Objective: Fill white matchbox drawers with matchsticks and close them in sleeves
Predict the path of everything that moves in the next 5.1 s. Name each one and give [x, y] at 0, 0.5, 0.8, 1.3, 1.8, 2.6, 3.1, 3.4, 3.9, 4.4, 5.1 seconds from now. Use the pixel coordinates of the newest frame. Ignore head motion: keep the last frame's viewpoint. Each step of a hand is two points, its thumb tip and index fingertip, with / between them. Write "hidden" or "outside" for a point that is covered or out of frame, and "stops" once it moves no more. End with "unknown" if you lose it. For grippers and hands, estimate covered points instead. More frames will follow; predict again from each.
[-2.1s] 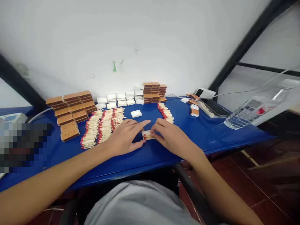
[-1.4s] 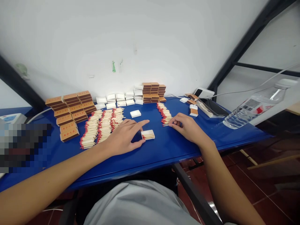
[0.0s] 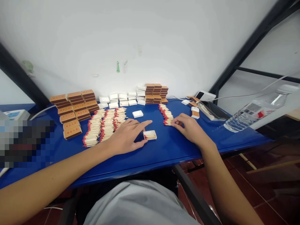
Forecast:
red-tipped matchstick: hidden [170, 130] [170, 130] [169, 130] [150, 133] hidden hidden hidden hidden hidden hidden
red-tipped matchstick: hidden hidden hidden hidden hidden [169, 126] [153, 132] [149, 133] hidden hidden hidden
right hand: [172, 124]/[172, 126] [172, 123]/[173, 126] [173, 123]/[174, 127] [173, 129]/[173, 131] [156, 131]/[156, 135] [173, 124]/[173, 128] [159, 131]/[158, 134] [155, 132]/[154, 135] [175, 124]/[175, 127] [172, 124]/[171, 126] [170, 123]/[168, 126]

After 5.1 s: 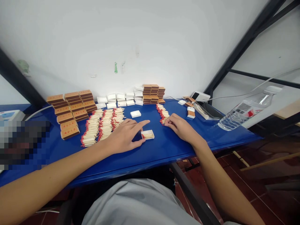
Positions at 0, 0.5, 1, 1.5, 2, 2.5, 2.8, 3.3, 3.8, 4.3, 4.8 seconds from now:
red-tipped matchstick: hidden hidden hidden hidden hidden hidden [164, 124] [163, 124] [164, 125] [147, 133] hidden
right hand: [167, 123]/[165, 125] [166, 122]/[163, 124] [163, 124]/[163, 126] [161, 124]/[161, 126] [167, 122]/[167, 125] [168, 123]/[168, 125] [167, 122]/[169, 125] [167, 123]/[167, 126] [168, 123]/[168, 126] [151, 131]/[152, 134] [170, 122]/[171, 123]

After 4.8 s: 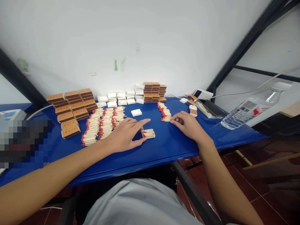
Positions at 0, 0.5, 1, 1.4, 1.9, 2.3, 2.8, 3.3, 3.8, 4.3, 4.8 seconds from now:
red-tipped matchstick: hidden hidden hidden [165, 122] [147, 131] hidden hidden hidden hidden hidden hidden
right hand: [171, 120]/[172, 122] [169, 121]/[170, 123] [169, 120]/[165, 121] [169, 120]/[170, 124] [150, 128]/[149, 132] [171, 118]/[171, 121] [169, 120]/[170, 123] [160, 124]/[161, 127] [162, 120]/[162, 123] [167, 121]/[168, 123] [166, 122]/[167, 125]

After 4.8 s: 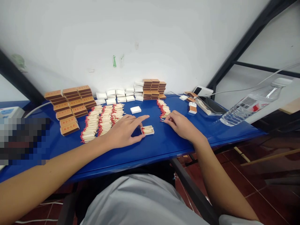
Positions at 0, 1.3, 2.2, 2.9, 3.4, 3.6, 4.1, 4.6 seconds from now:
red-tipped matchstick: hidden hidden [163, 117] [147, 130] hidden hidden hidden hidden
red-tipped matchstick: hidden hidden hidden hidden hidden hidden [164, 118] [156, 124]
right hand: [166, 120]/[167, 123] [168, 118]/[166, 119] [166, 117]/[164, 119] [151, 130]/[151, 133] [170, 116]/[170, 117] [167, 118]/[164, 118] [166, 118]/[164, 119] [160, 123]/[160, 125]

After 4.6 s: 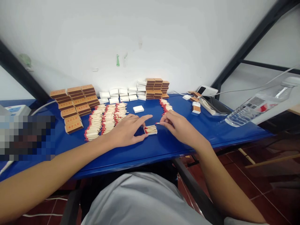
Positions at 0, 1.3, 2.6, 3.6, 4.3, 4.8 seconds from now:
red-tipped matchstick: hidden hidden [167, 118] [151, 127] stops
right hand: [162, 122]/[162, 125] [169, 118]/[170, 120] [171, 117]/[171, 119] [156, 127]/[156, 129] [155, 125]/[154, 126] [156, 122]/[149, 123]

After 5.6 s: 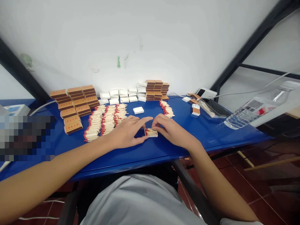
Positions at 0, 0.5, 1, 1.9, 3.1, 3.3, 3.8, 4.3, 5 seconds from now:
white matchbox drawer: [151, 133] [151, 133] [151, 133] [151, 133] [151, 133] [151, 133] [152, 130] [155, 125] [160, 122]
left hand: [147, 136]/[154, 121] [147, 136]/[154, 120] [147, 136]/[153, 120] [147, 136]/[154, 119] [147, 136]/[154, 120] [147, 136]/[153, 119] [142, 128]/[144, 114] [149, 97]/[147, 95] [147, 101]/[146, 93]
right hand: [155, 126]/[154, 130] [156, 126]/[155, 130] [151, 131]/[153, 133] [148, 129]/[149, 130] [152, 131]/[150, 133] [153, 130]/[152, 131] [155, 134]/[154, 130] [157, 133]/[156, 127] [160, 128]/[160, 123]

